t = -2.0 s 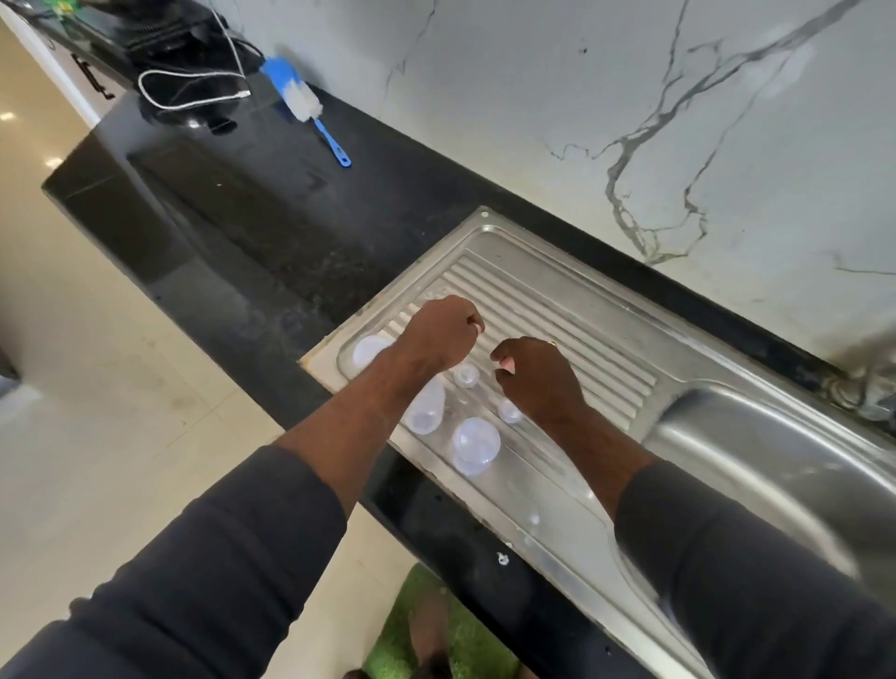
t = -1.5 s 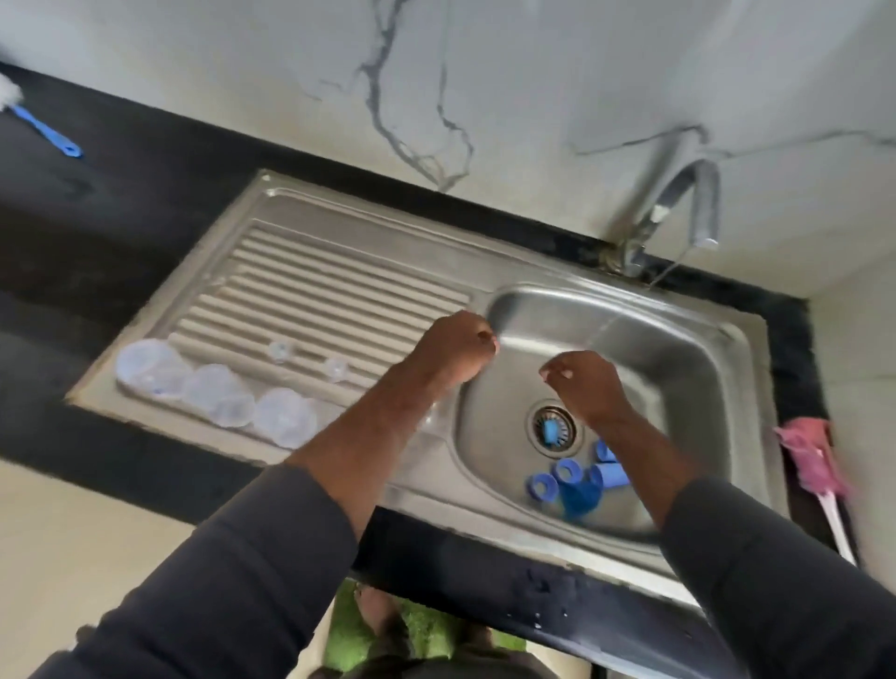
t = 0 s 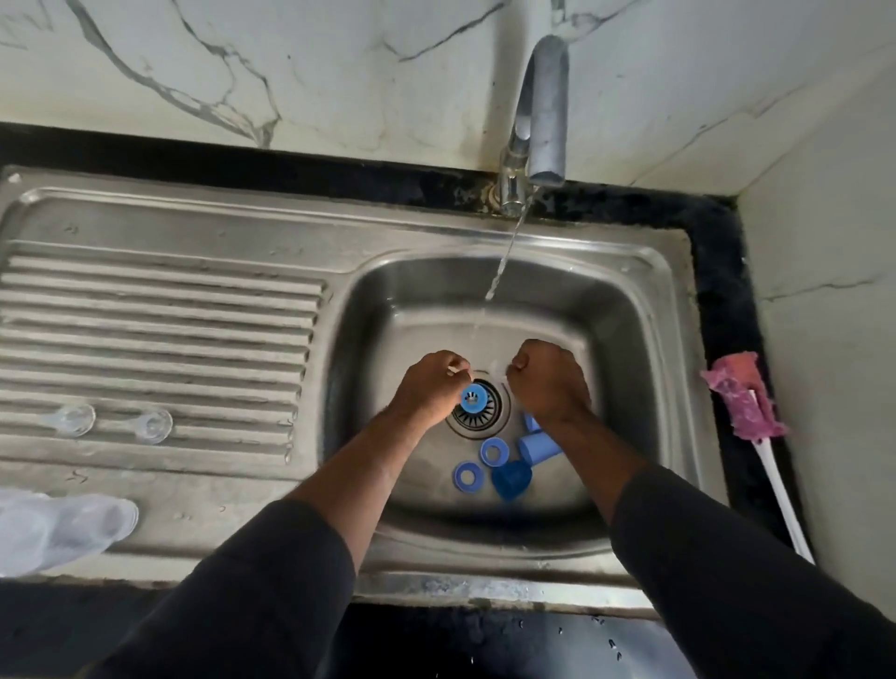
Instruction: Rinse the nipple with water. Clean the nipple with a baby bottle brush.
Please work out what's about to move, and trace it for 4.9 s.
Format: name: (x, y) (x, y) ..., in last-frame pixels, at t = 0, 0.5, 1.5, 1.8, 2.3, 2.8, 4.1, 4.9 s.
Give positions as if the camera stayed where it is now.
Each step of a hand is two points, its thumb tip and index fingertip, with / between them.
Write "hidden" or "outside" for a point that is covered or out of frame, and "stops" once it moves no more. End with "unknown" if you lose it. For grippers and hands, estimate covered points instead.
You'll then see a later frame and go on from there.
clear baby bottle nipple: hidden (496, 288) (501, 282) (498, 274) (495, 283) (512, 274) (645, 419) (565, 380)
pink sponge bottle brush with white handle: (757, 431) (757, 431) (757, 431) (757, 431) (757, 431) (757, 431) (771, 438) (648, 384)
left hand: (466, 375)/(470, 374) (499, 280)/(496, 292) (503, 262)/(504, 266) (502, 280)/(494, 264) (496, 272)/(496, 268) (511, 282)/(519, 277) (654, 436)/(656, 421) (574, 409)/(570, 394)
right hand: (520, 367)/(520, 371) (495, 305)/(510, 299) (509, 263)/(509, 287) (506, 277)/(499, 279) (495, 252)/(501, 284) (516, 263)/(518, 261) (791, 472)/(786, 465) (677, 452)/(691, 460)

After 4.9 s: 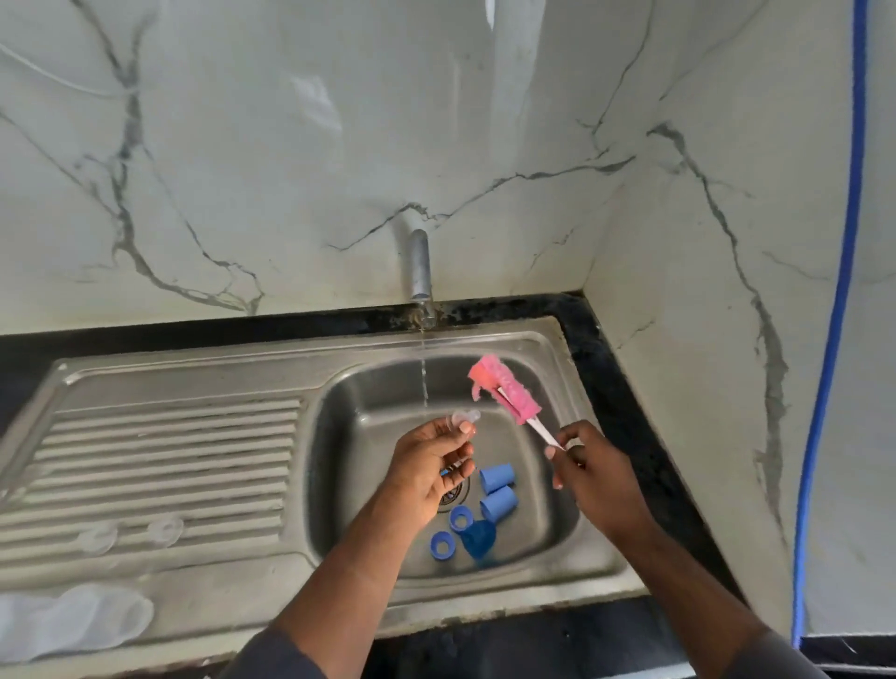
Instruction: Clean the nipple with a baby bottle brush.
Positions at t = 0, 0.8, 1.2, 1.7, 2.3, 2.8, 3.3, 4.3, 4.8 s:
clear baby bottle nipple: (465, 417) (350, 368) (339, 380) (325, 395) (314, 380) (398, 388) (409, 382) (356, 384) (390, 401)
pink sponge bottle brush with white handle: (525, 412) (416, 405) (404, 414) (383, 405) (381, 411) (445, 399) (476, 410) (472, 410) (453, 413)
left hand: (473, 434)/(473, 427) (359, 371)/(356, 369) (346, 387)/(345, 381) (329, 406)/(334, 403) (313, 391)/(322, 386) (385, 386)/(399, 383) (396, 372)/(408, 375) (375, 391)/(346, 370) (403, 420)/(397, 391)
right hand: (551, 450)/(559, 452) (444, 436)/(441, 447) (433, 441)/(428, 454) (406, 437)/(404, 437) (410, 446)/(390, 458) (474, 425)/(464, 433) (512, 432)/(497, 427) (502, 445)/(505, 442) (485, 443)/(469, 407)

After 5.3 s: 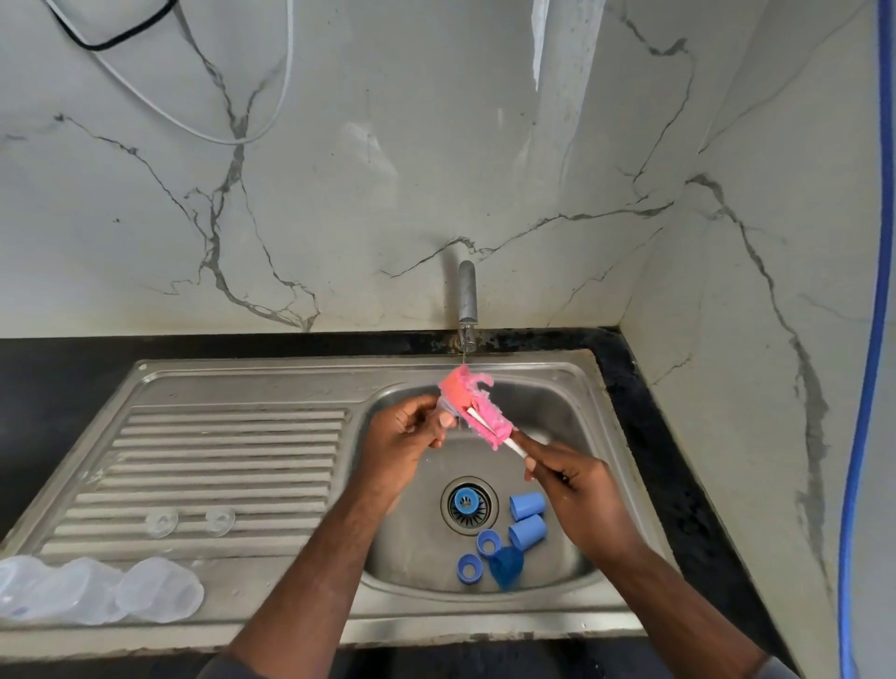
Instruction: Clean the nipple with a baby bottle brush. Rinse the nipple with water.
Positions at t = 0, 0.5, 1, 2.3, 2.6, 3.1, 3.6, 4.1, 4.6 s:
clear baby bottle nipple: (448, 406) (452, 402) (459, 394) (614, 499) (524, 443) (464, 376) stops
pink sponge bottle brush with white handle: (498, 433) (494, 422) (500, 415) (671, 480) (681, 489) stops
left hand: (452, 418)/(453, 405) (443, 407)/(449, 396) (457, 398)/(462, 391) (615, 504)/(611, 488) (527, 452)/(520, 446) (464, 371)/(463, 367) (458, 367)/(458, 358) (459, 376)/(454, 373) (450, 385)/(454, 386)
right hand: (529, 461)/(517, 426) (522, 450)/(509, 416) (526, 446)/(514, 410) (684, 490)/(675, 483) (519, 449)/(516, 426) (458, 381)/(461, 375) (461, 368)/(467, 357) (457, 370)/(462, 364) (457, 382)/(462, 362)

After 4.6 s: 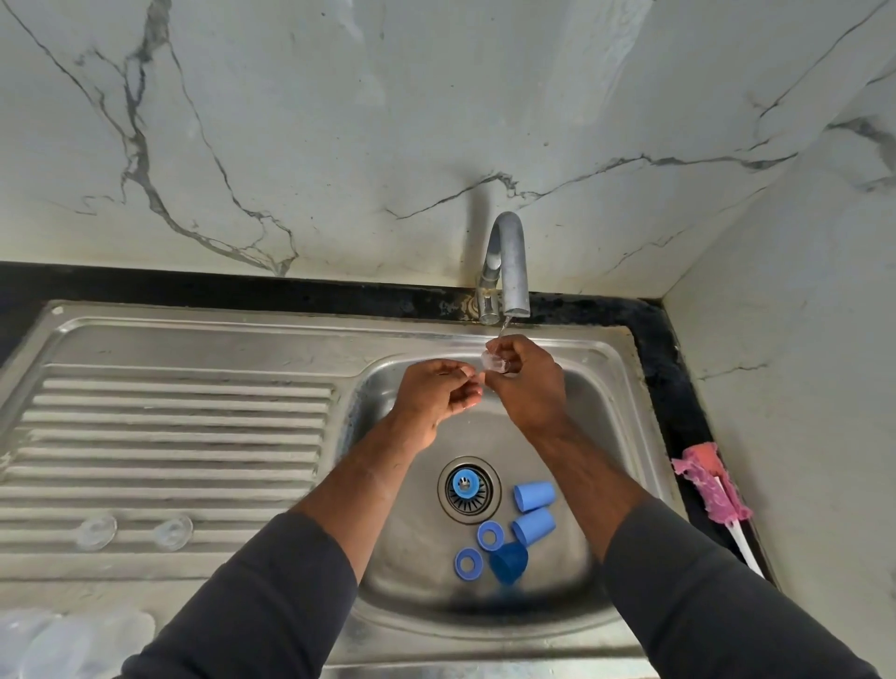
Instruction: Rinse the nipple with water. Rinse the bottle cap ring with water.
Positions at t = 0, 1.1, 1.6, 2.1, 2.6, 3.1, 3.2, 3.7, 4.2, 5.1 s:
clear baby bottle nipple: (493, 361) (485, 371) (493, 373) (495, 372) (484, 383) (482, 405) (475, 408) (329, 441) (16, 487) (11, 516)
left hand: (471, 373)/(474, 374) (471, 386)/(475, 376) (486, 372)/(492, 363) (481, 362)/(483, 361) (486, 367)/(483, 365) (479, 402)/(473, 397) (468, 410)/(468, 401) (317, 442)/(313, 441) outside outside/(16, 465)
right hand: (482, 373)/(489, 349) (478, 388)/(479, 360) (493, 372)/(499, 363) (493, 375)/(490, 369) (489, 386)/(487, 370) (473, 413)/(475, 394) (470, 416)/(472, 396) (330, 448)/(325, 432) (6, 501)/outside (95, 466)/(78, 468)

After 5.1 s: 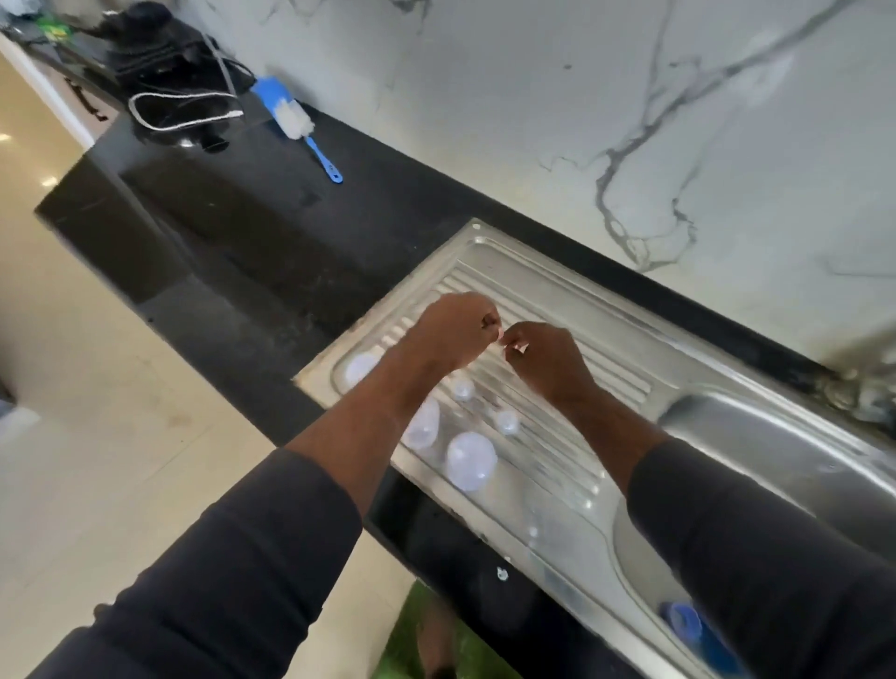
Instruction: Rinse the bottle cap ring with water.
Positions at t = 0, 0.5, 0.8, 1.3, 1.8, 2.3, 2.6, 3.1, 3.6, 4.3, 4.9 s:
blue bottle cap ring: (692, 637) (692, 637) (692, 637) (692, 637) (693, 638) (806, 497) (849, 479) (881, 476) (881, 476) (886, 485) (892, 481)
left hand: (494, 324)/(494, 327) (727, 521)/(716, 519) (763, 573)/(755, 572) (732, 556)/(730, 559) (711, 555)/(706, 558) (815, 502)/(794, 498) (850, 487)/(859, 485) (867, 448)/(865, 471) (888, 493)/(869, 480) (890, 491)/outside (859, 488)/(873, 468)
right hand: (513, 353)/(501, 348) (788, 567)/(772, 560) (838, 629)/(822, 622) (743, 636)/(738, 639) (709, 630)/(709, 626) (824, 508)/(835, 513) (833, 485)/(852, 468) (851, 480)/(879, 472) outside/(881, 461) (889, 488)/(888, 468) (863, 484)/(887, 470)

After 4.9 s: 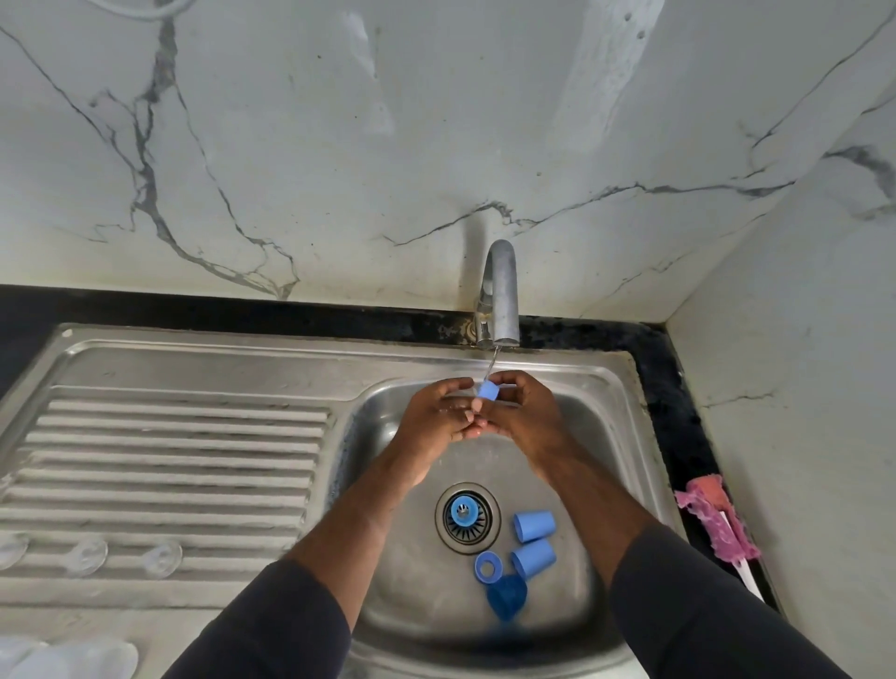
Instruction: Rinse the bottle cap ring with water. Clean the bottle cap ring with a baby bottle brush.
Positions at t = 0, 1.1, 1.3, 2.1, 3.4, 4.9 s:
pink sponge bottle brush with white handle: (734, 552) (734, 552) (734, 552) (633, 502) (489, 490) (511, 502)
blue bottle cap ring: (487, 392) (515, 477) (575, 518) (518, 506) (432, 497) (445, 480)
left hand: (473, 411)/(477, 387) (519, 470)/(512, 451) (575, 509)/(573, 495) (505, 489)/(516, 489) (428, 480)/(439, 459) (465, 489)/(460, 453)
right hand: (472, 407)/(486, 383) (550, 483)/(543, 464) (687, 541)/(688, 525) (652, 550)/(665, 558) (511, 534)/(518, 563) (539, 541)/(549, 555)

